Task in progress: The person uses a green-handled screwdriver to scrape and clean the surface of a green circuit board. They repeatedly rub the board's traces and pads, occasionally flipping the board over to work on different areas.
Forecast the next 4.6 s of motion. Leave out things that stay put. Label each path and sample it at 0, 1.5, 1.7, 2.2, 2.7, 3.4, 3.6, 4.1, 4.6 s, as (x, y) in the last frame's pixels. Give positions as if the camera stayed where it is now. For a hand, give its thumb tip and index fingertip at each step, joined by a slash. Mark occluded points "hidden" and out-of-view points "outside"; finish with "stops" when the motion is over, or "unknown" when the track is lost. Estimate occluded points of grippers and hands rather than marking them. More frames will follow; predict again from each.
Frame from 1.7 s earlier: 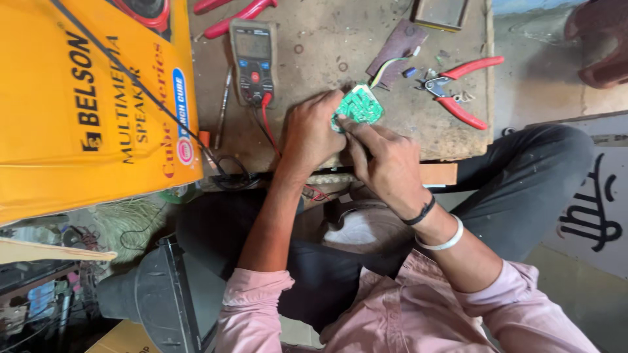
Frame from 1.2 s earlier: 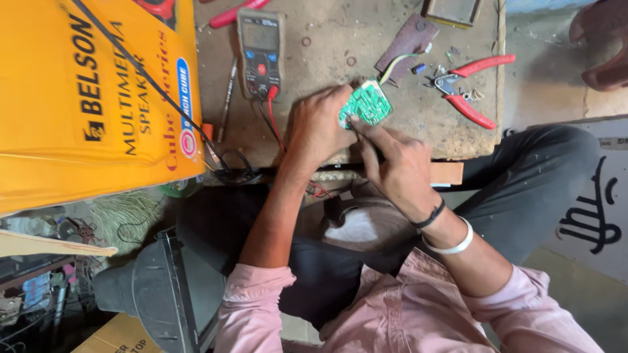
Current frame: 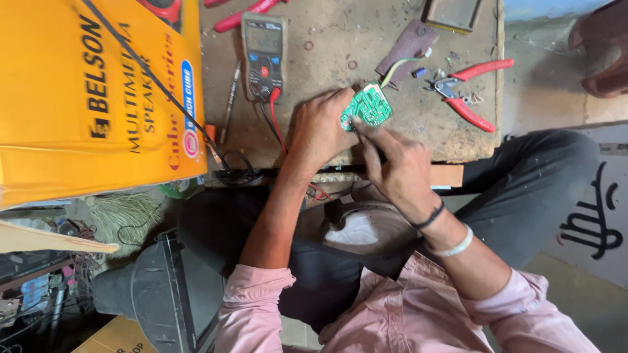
right hand: (367, 144)/(359, 125) (366, 141)/(358, 123) (364, 137)/(354, 117) (365, 136)/(357, 117) (362, 138)/(353, 120) (369, 142)/(358, 122) (367, 139)/(355, 121) (361, 135)/(350, 114) (364, 134)/(352, 115)

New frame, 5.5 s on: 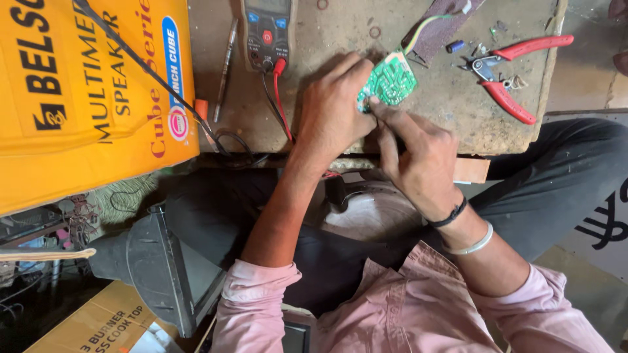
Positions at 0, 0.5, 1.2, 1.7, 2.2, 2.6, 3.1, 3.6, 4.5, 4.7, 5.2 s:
right hand: (382, 121)/(372, 100) (380, 120)/(370, 98) (378, 123)/(372, 103) (377, 125)/(369, 105) (378, 126)/(371, 106) (379, 124)/(370, 101) (382, 126)/(371, 104) (389, 134)/(381, 114) (388, 134)/(379, 112) stops

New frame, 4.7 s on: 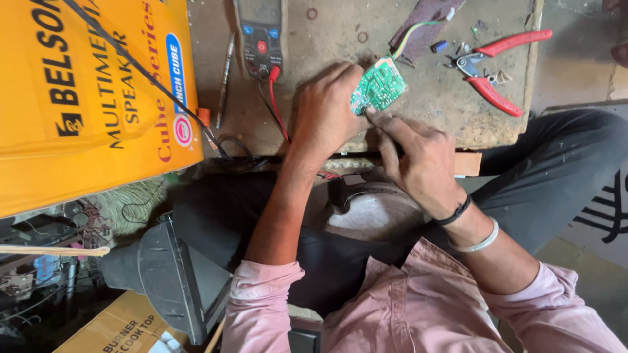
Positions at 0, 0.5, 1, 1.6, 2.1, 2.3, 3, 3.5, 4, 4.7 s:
green circuit board: (378, 86) (377, 86) (375, 77) (374, 73) (374, 75) (371, 77) (374, 81) (375, 78) (351, 45) (347, 73)
green-handled screwdriver: hidden hidden hidden hidden hidden hidden hidden hidden (437, 97) (446, 111)
left hand: (368, 103)/(357, 79) (366, 107)/(355, 82) (360, 104)/(354, 80) (362, 92)/(353, 77) (366, 91)/(356, 80) (365, 94)/(353, 79) (361, 98)/(355, 81) (367, 94)/(356, 79) (342, 73)/(351, 52) (353, 96)/(323, 35)
right hand: (379, 130)/(368, 111) (379, 131)/(367, 109) (373, 123)/(367, 102) (372, 118)/(364, 96) (375, 113)/(371, 91) (377, 114)/(370, 92) (373, 117)/(366, 95) (376, 116)/(368, 96) (442, 109)/(437, 88) (450, 119)/(439, 101)

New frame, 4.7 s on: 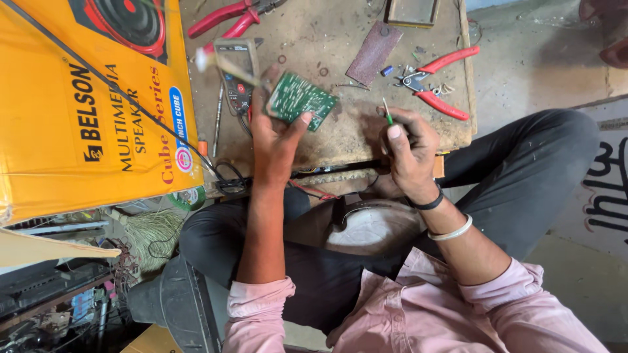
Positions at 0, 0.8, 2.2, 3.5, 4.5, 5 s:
green circuit board: (301, 101) (306, 99) (345, 120) (345, 116) stops
green-handled screwdriver: (391, 121) (387, 109) (393, 105) hidden hidden hidden
left hand: (308, 118)/(279, 76) (306, 114)/(306, 92) (326, 135)/(319, 144) (354, 140)/(334, 88) stops
right hand: (393, 127)/(385, 114) (378, 122)/(379, 104) (375, 114)/(374, 114) (376, 148)/(364, 134) (369, 148)/(358, 131) (369, 143)/(358, 129)

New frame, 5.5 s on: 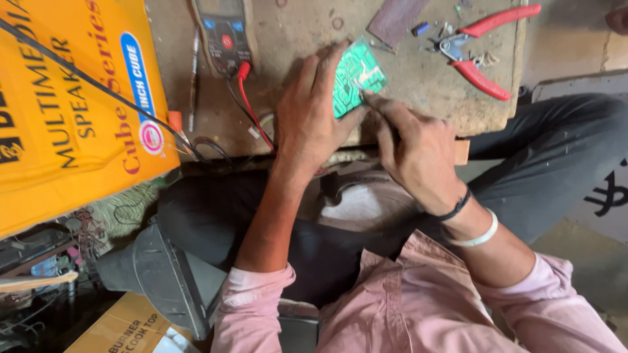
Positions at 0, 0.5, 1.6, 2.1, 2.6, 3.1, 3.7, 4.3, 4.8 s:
green circuit board: (355, 79) (354, 79) (350, 90) (349, 93) (334, 88) (334, 93) (331, 96) (335, 105) (337, 100)
green-handled screwdriver: hidden hidden (414, 112) (414, 115) (405, 111) hidden hidden (369, 105) hidden
left hand: (363, 112)/(344, 45) (362, 109)/(341, 45) (354, 104)/(333, 72) (349, 109)/(335, 65) (356, 106)/(310, 59) (353, 117)/(310, 64) (353, 106)/(302, 48) (359, 139)/(304, 62) (354, 134)/(327, 58)
right hand: (382, 124)/(371, 101) (378, 125)/(369, 100) (417, 119)/(413, 102) (416, 120)/(412, 101) (403, 113)/(396, 99) (375, 116)/(368, 97) (368, 124)/(362, 102) (370, 114)/(369, 98) (369, 119)/(367, 97)

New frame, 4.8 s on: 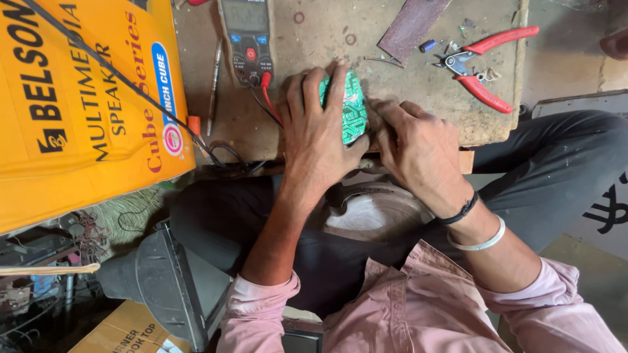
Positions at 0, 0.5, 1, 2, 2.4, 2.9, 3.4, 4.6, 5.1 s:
green circuit board: (346, 107) (344, 109) (345, 107) (347, 102) (346, 100) (344, 100) (371, 120) (360, 115) (365, 110)
green-handled screwdriver: hidden hidden hidden hidden hidden (400, 118) (423, 121) (405, 121) (415, 124)
left hand: (361, 141)/(339, 67) (357, 137)/(339, 66) (358, 135)/(340, 63) (359, 132)/(343, 61) (360, 133)/(348, 62) (372, 130)/(332, 50) (395, 149)/(359, 70) (340, 143)/(369, 79) (381, 131)/(360, 69)
right hand: (377, 126)/(376, 105) (376, 121)/(367, 98) (375, 116)/(368, 92) (375, 113)/(367, 90) (373, 112)/(370, 92) (397, 119)/(393, 97) (412, 131)/(411, 92) (393, 133)/(406, 109) (399, 137)/(423, 97)

